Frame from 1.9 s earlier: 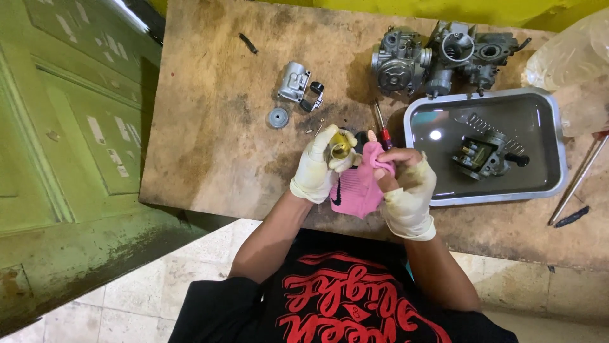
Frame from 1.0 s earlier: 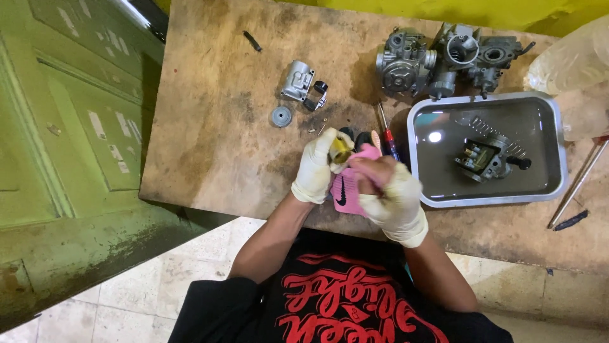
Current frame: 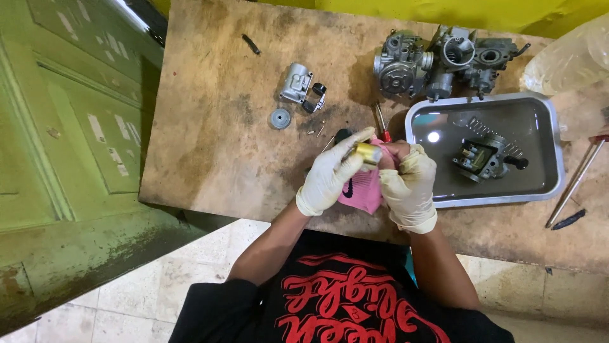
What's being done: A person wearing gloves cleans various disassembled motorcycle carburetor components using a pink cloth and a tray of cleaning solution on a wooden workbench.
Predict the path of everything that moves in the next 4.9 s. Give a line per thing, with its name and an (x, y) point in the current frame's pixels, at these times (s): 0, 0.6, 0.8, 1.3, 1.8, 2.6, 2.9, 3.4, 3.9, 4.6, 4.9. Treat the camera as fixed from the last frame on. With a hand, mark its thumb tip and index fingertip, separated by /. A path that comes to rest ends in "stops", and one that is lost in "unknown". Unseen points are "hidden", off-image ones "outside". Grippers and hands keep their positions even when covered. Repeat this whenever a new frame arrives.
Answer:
brass throttle slide: (367, 153) (353, 148) (352, 155) (355, 162) (358, 161) (362, 165) (353, 158) (340, 147) (343, 157) (338, 100) (338, 99)
left hand: (370, 157)/(377, 133) (357, 148)/(355, 135) (364, 162)/(357, 149) (371, 167)/(361, 158) (368, 156)/(365, 158) (362, 153)/(358, 182) (363, 155)/(360, 180) (332, 139)/(343, 174) (334, 143)/(345, 181) (272, 144)/(303, 159) (263, 145)/(295, 157)
right hand: (374, 150)/(373, 148) (367, 161)/(370, 147) (366, 170)/(374, 152) (365, 165)/(367, 151) (347, 178)/(371, 138) (368, 162)/(363, 151) (369, 158)/(366, 147) (348, 170)/(373, 173) (340, 169)/(339, 146) (342, 116)/(348, 98) (343, 124)/(352, 109)

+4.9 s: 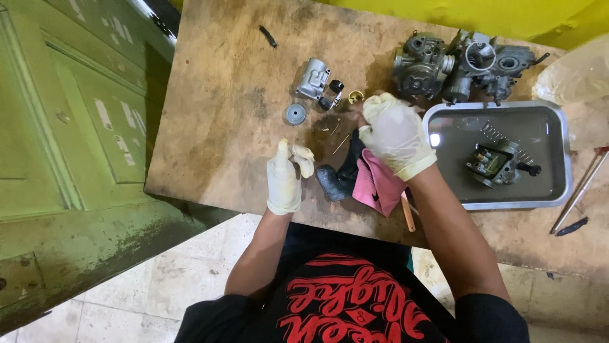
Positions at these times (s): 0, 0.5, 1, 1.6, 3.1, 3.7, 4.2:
left hand: (280, 141)/(311, 155) (285, 142)/(313, 155) (290, 143)/(317, 155) (304, 147)/(325, 159) (313, 151)/(332, 160) (316, 153)/(335, 163) (319, 157)/(336, 165)
right hand: (358, 123)/(368, 109) (353, 145)/(357, 133) (377, 101)/(375, 94) (370, 93)/(366, 93) (367, 106)/(372, 101) (498, 115)/(490, 98) (490, 141)/(503, 137)

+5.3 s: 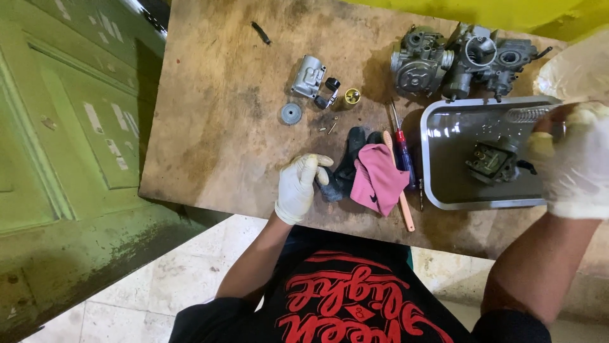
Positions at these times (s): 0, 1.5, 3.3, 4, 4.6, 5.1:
pink cloth: (378, 178) (378, 178) (478, 145) (417, 168) (421, 178) (480, 168)
metal coil spring: (529, 114) (417, 144) (406, 195) (411, 188) (415, 183) (419, 179)
left hand: (313, 157)/(330, 168) (326, 158)/(337, 157) (419, 167)/(429, 155) (411, 159)/(426, 171) (411, 172)/(412, 176) (387, 181)/(398, 186)
right hand: (553, 115)/(559, 122) (445, 154)/(452, 159) (475, 139)/(485, 108) (417, 164)/(416, 169) (466, 148)/(449, 167) (559, 149)/(518, 144)

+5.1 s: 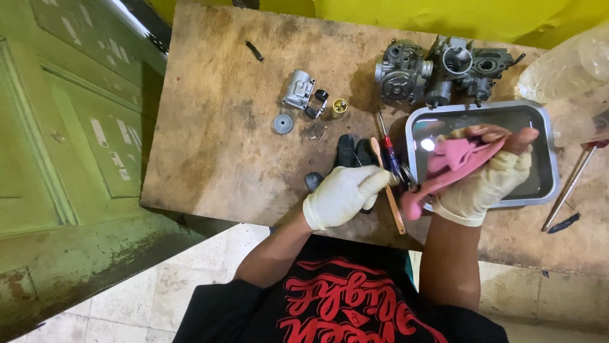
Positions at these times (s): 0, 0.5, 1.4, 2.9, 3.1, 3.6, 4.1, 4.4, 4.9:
pink cloth: (455, 162) (410, 142) (382, 140) (362, 167) (362, 168) (364, 170) (383, 178) (333, 180) (339, 183)
metal coil spring: (401, 176) (397, 156) hidden (267, 122) (283, 118) (289, 108) stops
left hand: (372, 180)/(383, 185) (399, 159)/(400, 143) (360, 117)/(373, 99) (244, 85)/(244, 71) (259, 87)/(257, 71) (258, 90)/(250, 73) (255, 93)/(251, 75) (259, 95)/(254, 75) (269, 101)/(264, 82)
right hand: (526, 141)/(490, 139) (405, 155)/(387, 151) (355, 153)/(370, 137) (365, 176)/(365, 165) (365, 178)/(365, 165) (374, 177)/(373, 170) (406, 184)/(406, 182) (338, 188)/(340, 183) (346, 202)/(348, 183)

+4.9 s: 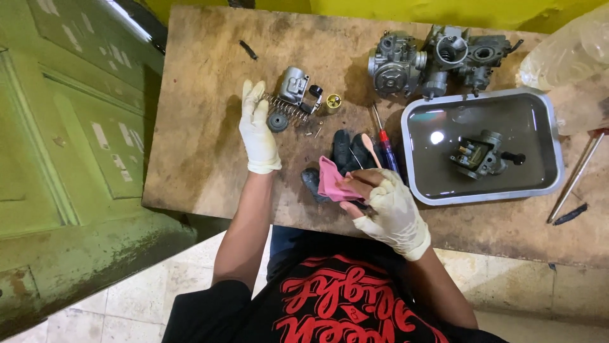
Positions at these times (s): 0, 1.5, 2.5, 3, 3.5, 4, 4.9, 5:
grey carburetor body with black cable elbow: (480, 154) (476, 157) (469, 154) (478, 152) (477, 145) (464, 141) (343, 159) (338, 164)
left hand: (265, 103)/(260, 84) (272, 109)/(271, 90) (274, 109)/(274, 92) (280, 112)/(279, 95) (282, 112)/(282, 94) (285, 112)/(284, 95) (281, 135)/(282, 117) (285, 137)/(284, 119)
right hand: (342, 201)/(343, 182) (510, 162)/(516, 153) (492, 154)/(487, 154) (503, 150)/(505, 153) (506, 148)/(511, 151) (488, 141)/(497, 143) (361, 156)/(356, 155) (352, 163)/(344, 162)

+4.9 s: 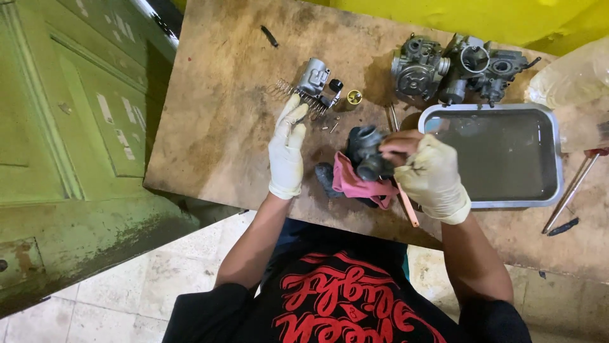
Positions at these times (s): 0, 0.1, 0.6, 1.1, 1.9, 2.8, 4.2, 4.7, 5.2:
grey carburetor body with black cable elbow: (368, 153) (363, 158) (356, 166) (362, 165) (365, 171) (360, 171) (354, 173) (350, 168) (330, 167)
left hand: (304, 124)/(307, 106) (308, 127)/(309, 108) (336, 141)/(337, 117) (351, 152)/(356, 144) (355, 166)/(355, 158) (353, 181)/(349, 182) (345, 182)/(341, 182) (337, 170)/(335, 173) (318, 168)/(309, 170)
right hand: (385, 153)/(382, 151) (376, 159)/(369, 157) (360, 168)/(352, 161) (376, 167)/(374, 146) (373, 191)/(385, 155) (363, 187)/(377, 162) (357, 195)/(390, 162) (356, 194)/(376, 157) (358, 188)/(360, 168)

